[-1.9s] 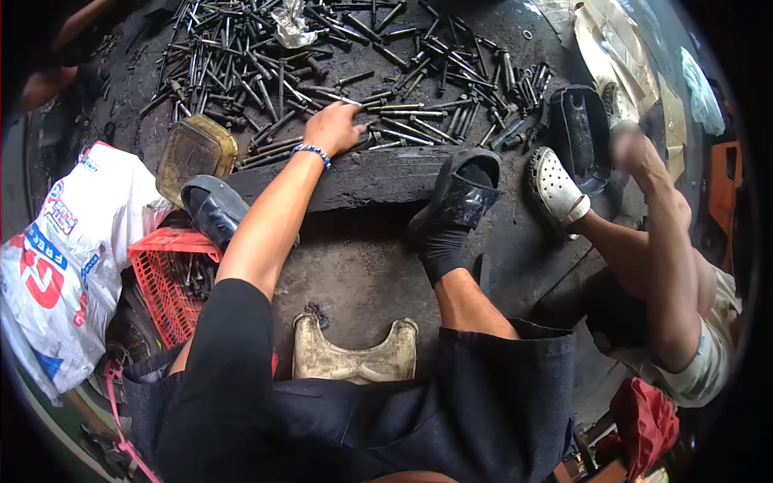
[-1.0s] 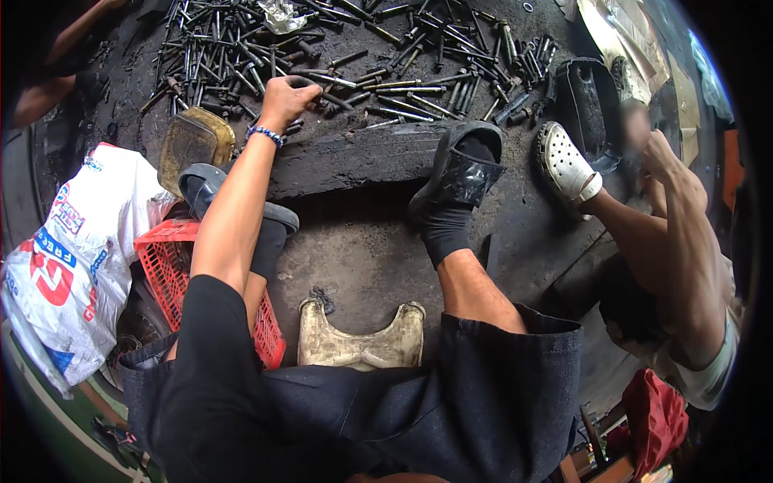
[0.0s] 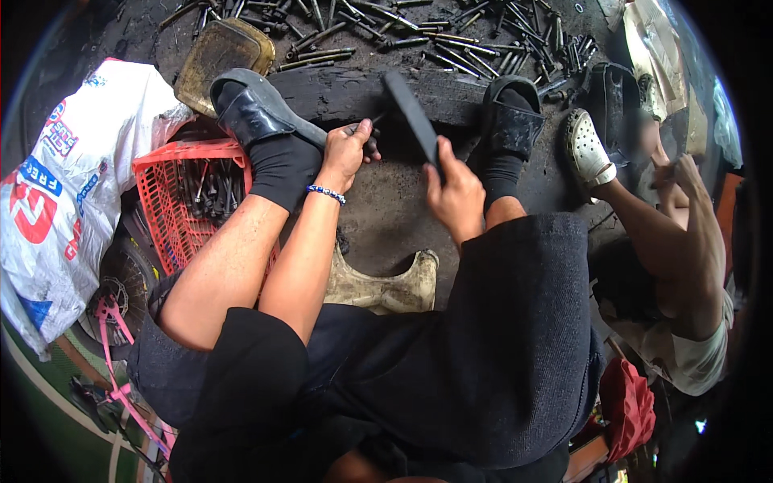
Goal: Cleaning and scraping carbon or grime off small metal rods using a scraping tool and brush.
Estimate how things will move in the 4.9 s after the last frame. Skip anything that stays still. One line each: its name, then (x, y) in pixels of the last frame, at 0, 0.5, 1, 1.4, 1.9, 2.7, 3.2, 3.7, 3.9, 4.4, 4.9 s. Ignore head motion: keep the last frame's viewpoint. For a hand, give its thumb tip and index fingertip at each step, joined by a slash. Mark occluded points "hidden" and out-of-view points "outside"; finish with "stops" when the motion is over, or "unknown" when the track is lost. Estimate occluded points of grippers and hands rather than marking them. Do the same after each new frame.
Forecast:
dark metal bolts: (366, 127) (367, 127) (367, 130) (362, 132) (363, 132) (359, 123) (372, 116) (357, 123) (349, 123) stops
black wire brush: (417, 123) (421, 130) (420, 133) (422, 134) (410, 133) (396, 145) (431, 128) (419, 126) (404, 130) stops
left hand: (369, 121)/(376, 135) (369, 136)/(367, 127) (364, 139)/(362, 127) (359, 139)/(359, 128) (364, 130)/(367, 143) (342, 123)/(348, 143) (367, 124)/(370, 132) (357, 131)/(353, 117) (351, 129)/(348, 117) stops
right hand: (427, 168)/(442, 136) (426, 176)/(439, 146) (422, 178)/(438, 149) (420, 178)/(434, 149) (416, 178)/(429, 149) (418, 183)/(425, 151) (428, 174)/(447, 146) (421, 174)/(433, 143) (414, 177)/(423, 147) (411, 179)/(424, 147) (408, 180)/(419, 150)

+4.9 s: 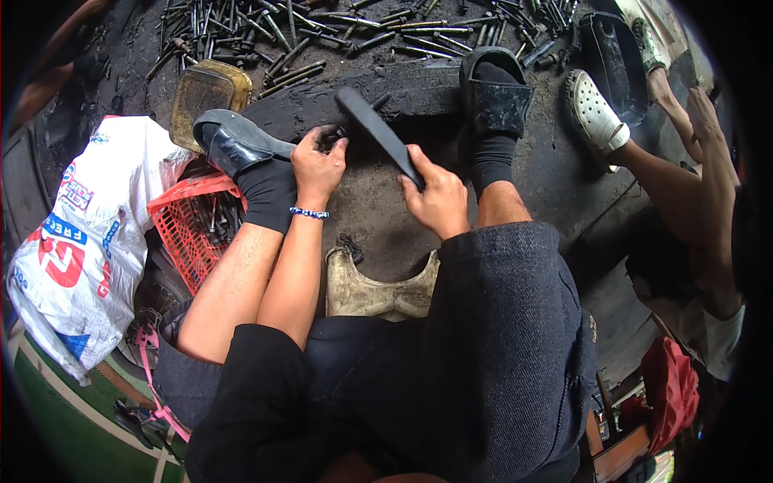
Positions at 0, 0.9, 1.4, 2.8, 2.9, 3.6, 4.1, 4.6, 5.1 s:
dark metal bolts: (337, 133) (362, 126) (364, 123) (365, 122) (369, 119) (386, 112) (393, 133) (388, 117) (379, 109)
black wire brush: (382, 134) (401, 118) (390, 105) (410, 119) (417, 125) (417, 98) (456, 133) (436, 125) (416, 102)
left hand: (340, 137)/(333, 128) (362, 124)/(350, 140) (364, 123)/(354, 138) (372, 120)/(355, 144) (370, 121)/(354, 145) (389, 112)/(377, 129) (386, 138)/(373, 157) (384, 124)/(376, 122) (379, 120)/(367, 123)
right hand: (404, 180)/(409, 147) (419, 170)/(431, 135) (410, 159)/(421, 121) (421, 170)/(436, 136) (428, 178)/(443, 143) (432, 149)/(445, 116) (452, 184)/(470, 157) (440, 178)/(457, 147) (426, 153)/(443, 125)

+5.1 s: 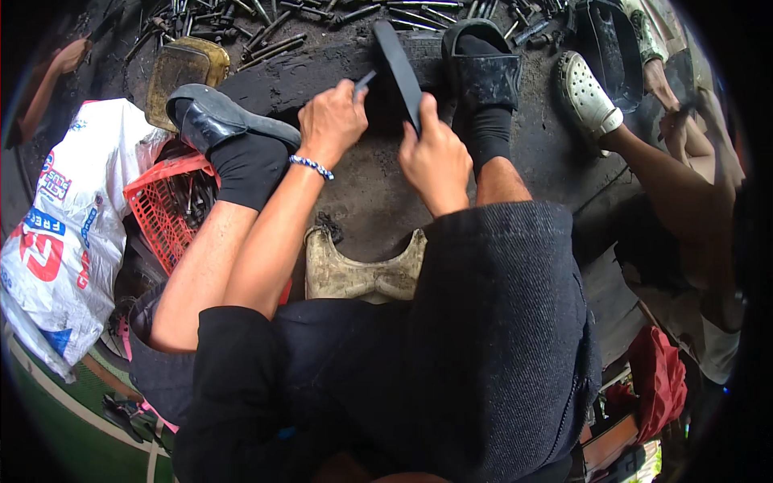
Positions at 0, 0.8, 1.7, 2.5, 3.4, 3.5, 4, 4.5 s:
black wire brush: (401, 75) (410, 98) (418, 108) (434, 123) (420, 117) stops
left hand: (362, 93)/(350, 97) (359, 91)/(346, 96) (359, 93)/(347, 94) (364, 97)/(353, 110) (356, 99)/(361, 113) stops
right hand: (411, 127)/(429, 99) (418, 154)/(434, 121) (419, 157)/(439, 125) (425, 166)/(446, 149) (407, 159)/(424, 138) stops

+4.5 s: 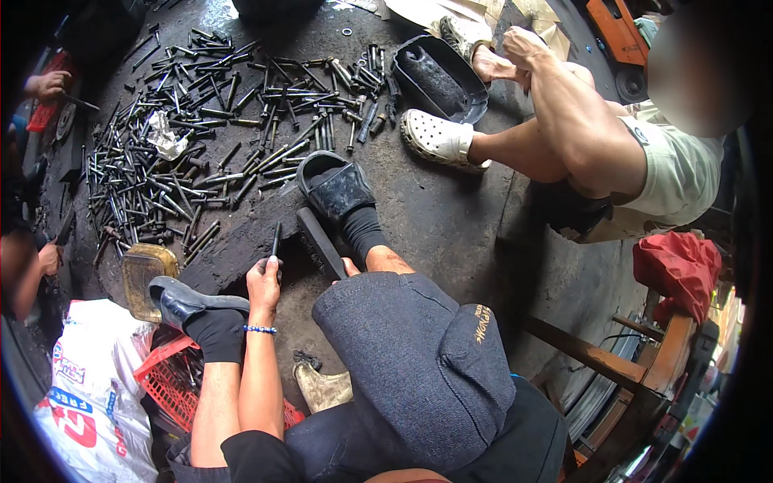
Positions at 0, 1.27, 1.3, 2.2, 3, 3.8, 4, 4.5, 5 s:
dark metal bolts: (275, 246) (296, 245) (283, 250) (285, 250) (264, 253) (257, 248) (278, 265) (263, 243) (254, 246)
black wire brush: (322, 244) (295, 221) (281, 226) (320, 251) (319, 251) (272, 231) (290, 256) (313, 246) (283, 238)
left hand: (273, 256)/(280, 265) (299, 248)/(296, 258) (293, 253)/(290, 262) (281, 257)/(278, 268) (258, 260)/(256, 266) (255, 255)/(250, 263) (277, 268)/(269, 272) (255, 254)/(249, 256) (248, 256)/(245, 253)
right hand: (328, 282)/(331, 258) (324, 258)/(326, 226) (319, 263)/(320, 233) (340, 284)/(339, 258) (339, 285)/(339, 258) (303, 270)/(302, 240) (319, 288)/(317, 259) (328, 282)/(330, 255) (312, 273)/(313, 244)

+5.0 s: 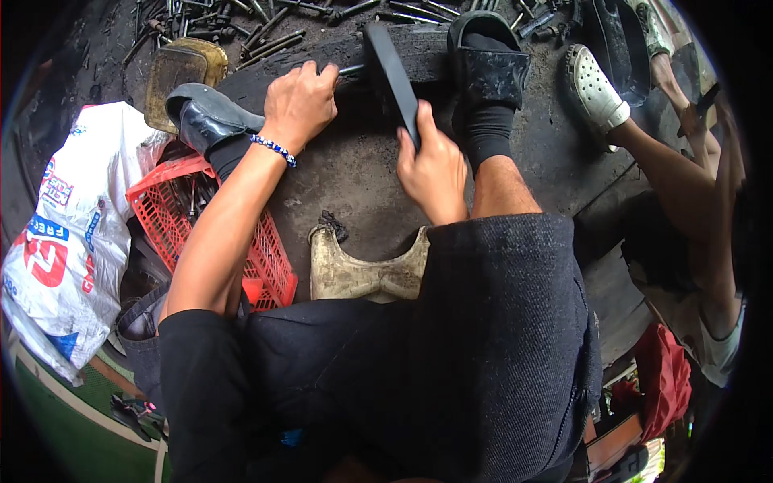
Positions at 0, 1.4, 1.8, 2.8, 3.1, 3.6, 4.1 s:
black wire brush: (395, 80) (433, 113) (388, 53) (385, 51) (391, 66) (444, 130) (443, 131)
right hand: (408, 137)/(429, 104) (427, 162)/(443, 138) (399, 109)/(416, 75) (401, 118)/(422, 83) (398, 128)/(418, 95) (436, 178)/(459, 155) (435, 175)/(455, 157)

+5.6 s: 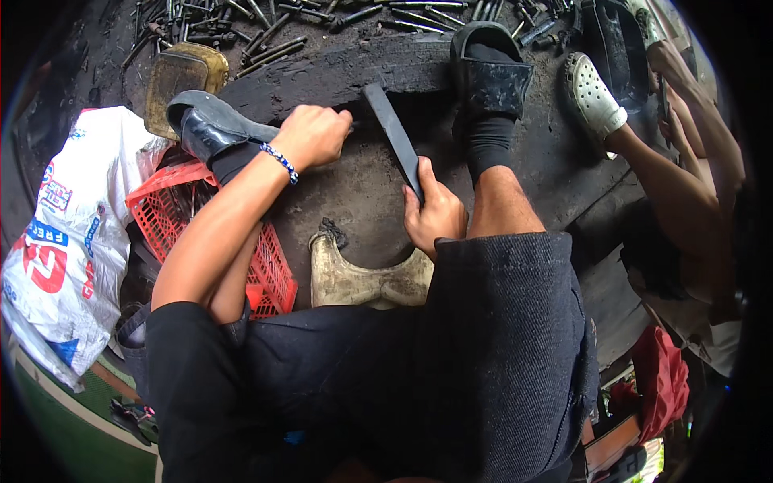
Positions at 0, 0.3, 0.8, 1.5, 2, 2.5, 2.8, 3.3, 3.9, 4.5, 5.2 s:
dark metal bolts: (356, 93) (362, 102) (340, 92) (338, 93) (330, 91) (329, 93) (326, 96) (327, 92) (334, 92) stops
black wire brush: (395, 136) (428, 114) (425, 112) (404, 111) (363, 74) (375, 106) (359, 91) (415, 128) (419, 124) (357, 74) (376, 95)
left hand: (340, 125)/(329, 122) (352, 113)/(332, 114) (330, 102)/(310, 109) (328, 105)/(307, 112) (323, 104)/(304, 107) (326, 104)/(307, 108) (323, 105)/(304, 109) (312, 107)/(297, 86) (321, 95)/(297, 107) (329, 97)/(314, 120) (332, 91)/(317, 112)
right hand: (405, 185)/(420, 152) (429, 168)/(449, 138) (424, 168)/(441, 138) (412, 166)/(426, 131) (380, 140)/(393, 100) (385, 151)/(400, 115) (375, 148)/(390, 111) (416, 178)/(432, 151) (420, 175)/(439, 150) (381, 131)/(391, 97) (394, 146)/(407, 111)

